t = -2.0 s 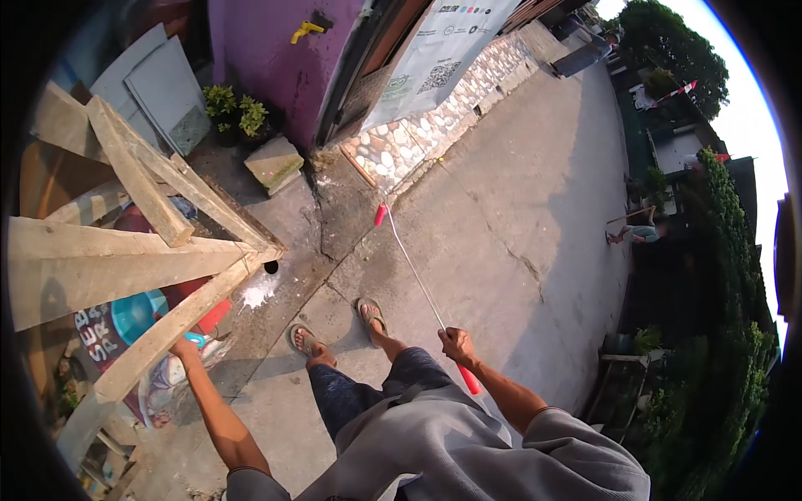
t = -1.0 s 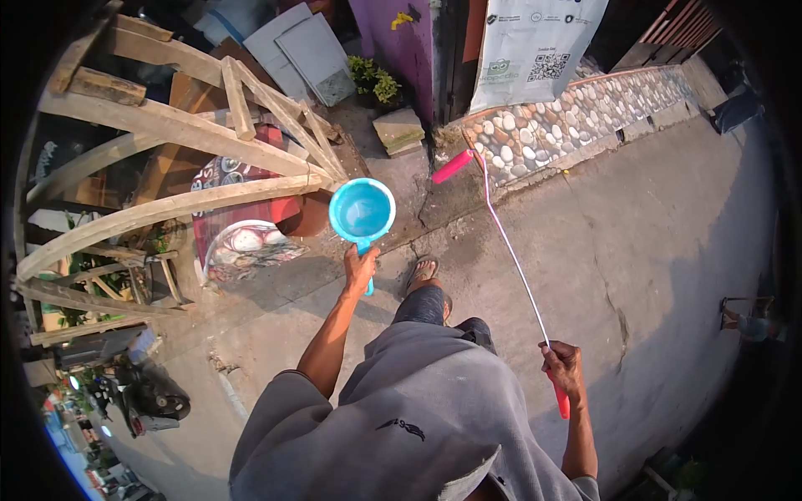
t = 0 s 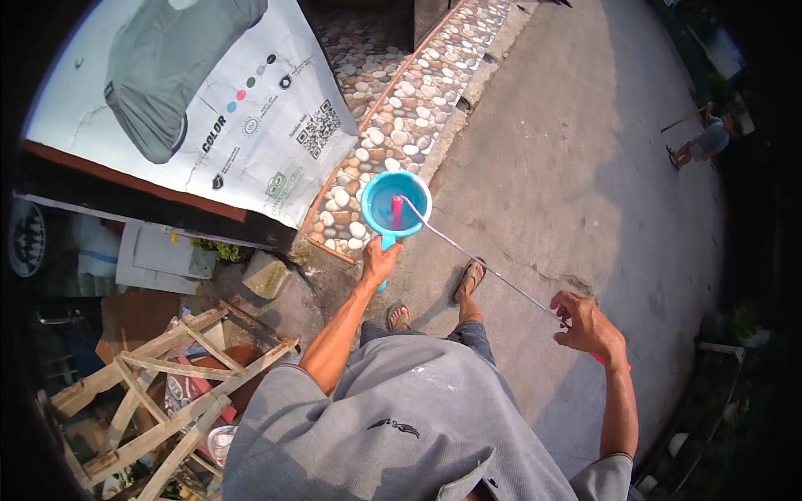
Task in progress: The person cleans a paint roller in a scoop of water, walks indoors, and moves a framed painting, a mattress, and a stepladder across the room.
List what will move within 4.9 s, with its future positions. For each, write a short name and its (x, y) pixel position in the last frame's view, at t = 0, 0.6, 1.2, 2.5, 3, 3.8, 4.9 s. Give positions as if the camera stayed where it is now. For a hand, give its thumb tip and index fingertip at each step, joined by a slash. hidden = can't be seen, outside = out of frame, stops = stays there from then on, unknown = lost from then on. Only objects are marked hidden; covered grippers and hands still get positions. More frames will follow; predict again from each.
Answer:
blue plastic water scoop: (395, 208) (428, 93) (389, 16) outside outside outside outside
paint roller with red handle: (499, 276) (549, 70) outside outside outside outside outside
left hand: (398, 247)/(392, 249) (440, 122)/(435, 126) (400, 29)/(399, 32) outside outside outside outside
right hand: (557, 339)/(557, 311) (604, 84)/(592, 76) outside outside outside outside outside

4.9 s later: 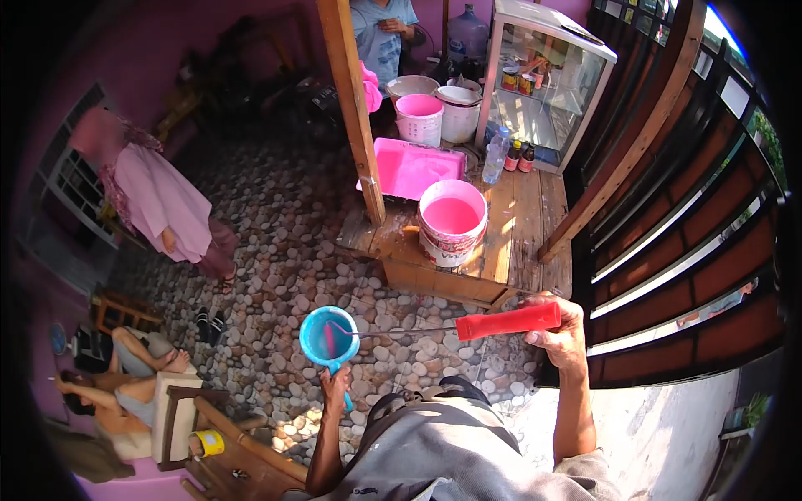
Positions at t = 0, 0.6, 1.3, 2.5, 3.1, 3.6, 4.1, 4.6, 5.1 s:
blue plastic water scoop: (330, 339) (339, 337) (358, 334) (348, 321) (354, 318) (391, 317) (468, 304) (515, 269) (517, 239)
paint roller with red handle: (432, 329) (466, 313) (493, 302) (467, 299) (470, 278) (521, 320) (586, 335) (628, 292) (625, 266)
left hand: (346, 368)/(342, 372) (359, 366)/(354, 371) (381, 363)/(377, 365) (373, 346)/(369, 350) (373, 345)/(369, 348) (402, 350)/(395, 353) (473, 340)/(466, 342) (524, 297)/(520, 303) (524, 262)/(522, 267)
right hand: (524, 340)/(527, 306) (505, 329)/(500, 298) (528, 316)/(524, 288) (451, 255)/(432, 199) (479, 295)/(457, 249) (549, 356)/(543, 316) (618, 374)/(620, 339) (646, 316)/(646, 302) (639, 295)/(645, 288)

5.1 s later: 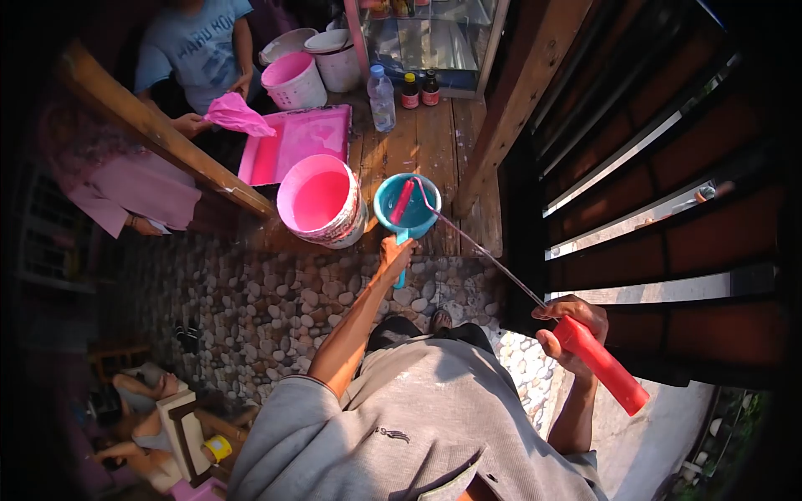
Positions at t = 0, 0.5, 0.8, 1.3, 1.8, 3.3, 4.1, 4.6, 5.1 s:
paint roller with red handle: (516, 281) (497, 279) (499, 276) (503, 282) (504, 289) (506, 285) (511, 271) (512, 270) (517, 272)
left hand: (415, 240)/(413, 247) (403, 234)/(387, 218) (410, 200)/(402, 186) (422, 185)/(413, 190) (421, 169)/(418, 190) (423, 175)/(418, 190) (426, 170)/(426, 184) (428, 174)/(424, 180) (432, 171)/(424, 168)
right hand: (534, 334)/(552, 314) (509, 331)/(524, 311) (528, 349)/(551, 326) (538, 367)/(560, 343) (541, 378)/(563, 355) (536, 370)/(557, 355) (550, 363)/(574, 349) stops

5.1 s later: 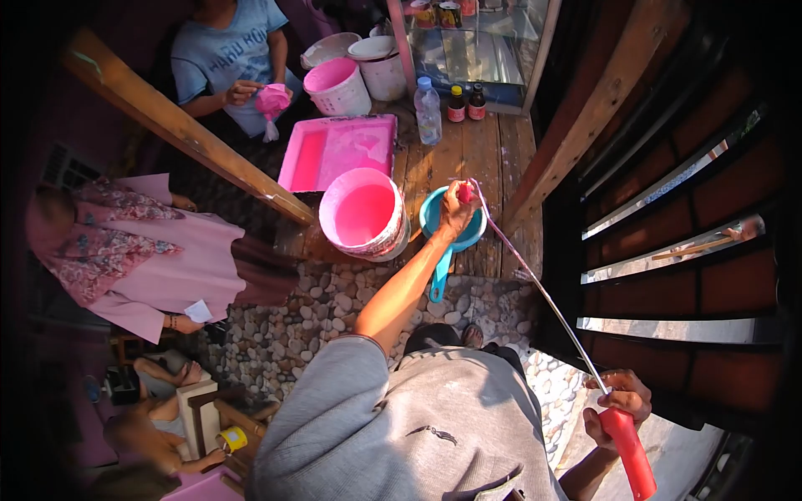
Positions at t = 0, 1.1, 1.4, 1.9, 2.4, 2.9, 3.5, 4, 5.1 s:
paint roller with red handle: (561, 321) (552, 326) (545, 325) (560, 331) (572, 331) (581, 312) (576, 287) (574, 282) (588, 294)
left hand: (481, 196)/(472, 192) (453, 203)/(450, 193) (450, 199)/(452, 206) (475, 196)/(469, 203) (465, 189)/(459, 205) (473, 194)/(466, 209) (472, 192)/(468, 203) (467, 192)/(462, 208) (484, 200)/(467, 181)
right hand: (581, 412)/(605, 401) (562, 393)/(578, 379) (553, 377)/(566, 365) (573, 408)/(589, 395) (586, 404)/(602, 389) (602, 388)/(620, 370) (611, 372)/(631, 356) (616, 375)/(634, 357) (623, 391)/(647, 373)

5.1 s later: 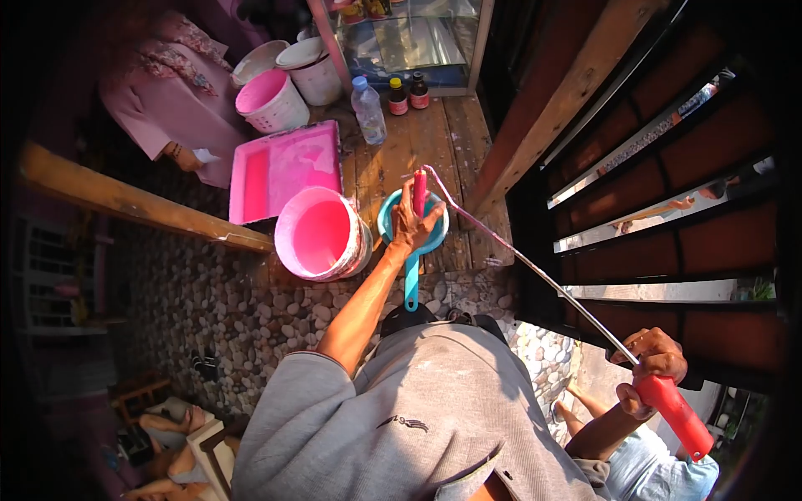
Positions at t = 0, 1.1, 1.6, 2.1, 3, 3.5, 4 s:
paint roller with red handle: (566, 297) (605, 351) (475, 402) (365, 416) (384, 331) (372, 329) (370, 336)
left hand: (441, 200)/(420, 182) (429, 228)/(427, 231) (448, 300)/(448, 296) (373, 386)/(381, 373) (372, 366)/(370, 355) (355, 352)/(355, 340) (349, 350)/(347, 335)
right hand: (615, 391)/(637, 369) (622, 412)/(644, 388) (486, 482)/(489, 482) (396, 453)/(380, 437) (412, 202)/(398, 217) (410, 224)/(422, 228) (422, 216)/(422, 212)

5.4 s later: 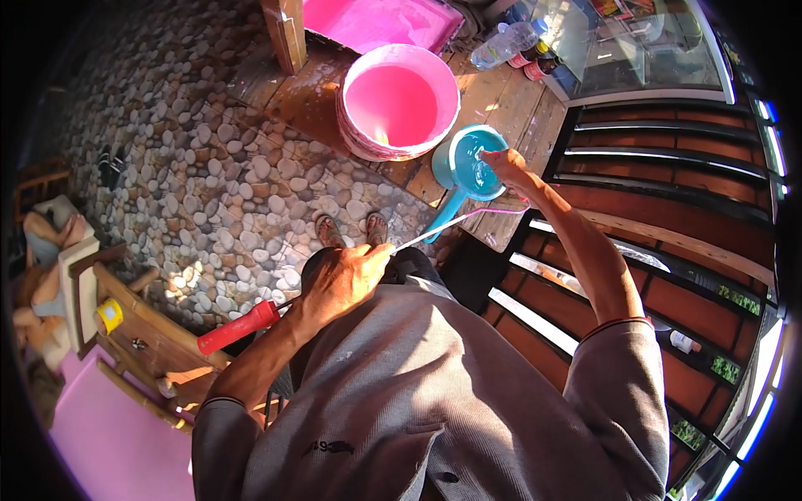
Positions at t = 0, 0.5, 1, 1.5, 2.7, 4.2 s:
paint roller with red handle: (382, 257) (376, 246) (373, 241) (366, 237) (379, 247) (383, 251)
left hand: (383, 265)/(386, 254) (371, 255)/(377, 242) (382, 242)/(384, 237) (379, 239)/(379, 228) (393, 257)/(395, 240) (394, 264)/(399, 244)
right hand: (482, 148)/(490, 166) (491, 160)/(486, 163) (480, 165)/(474, 156) (473, 170)/(465, 167) (478, 166)/(485, 174) (477, 154)/(489, 169)

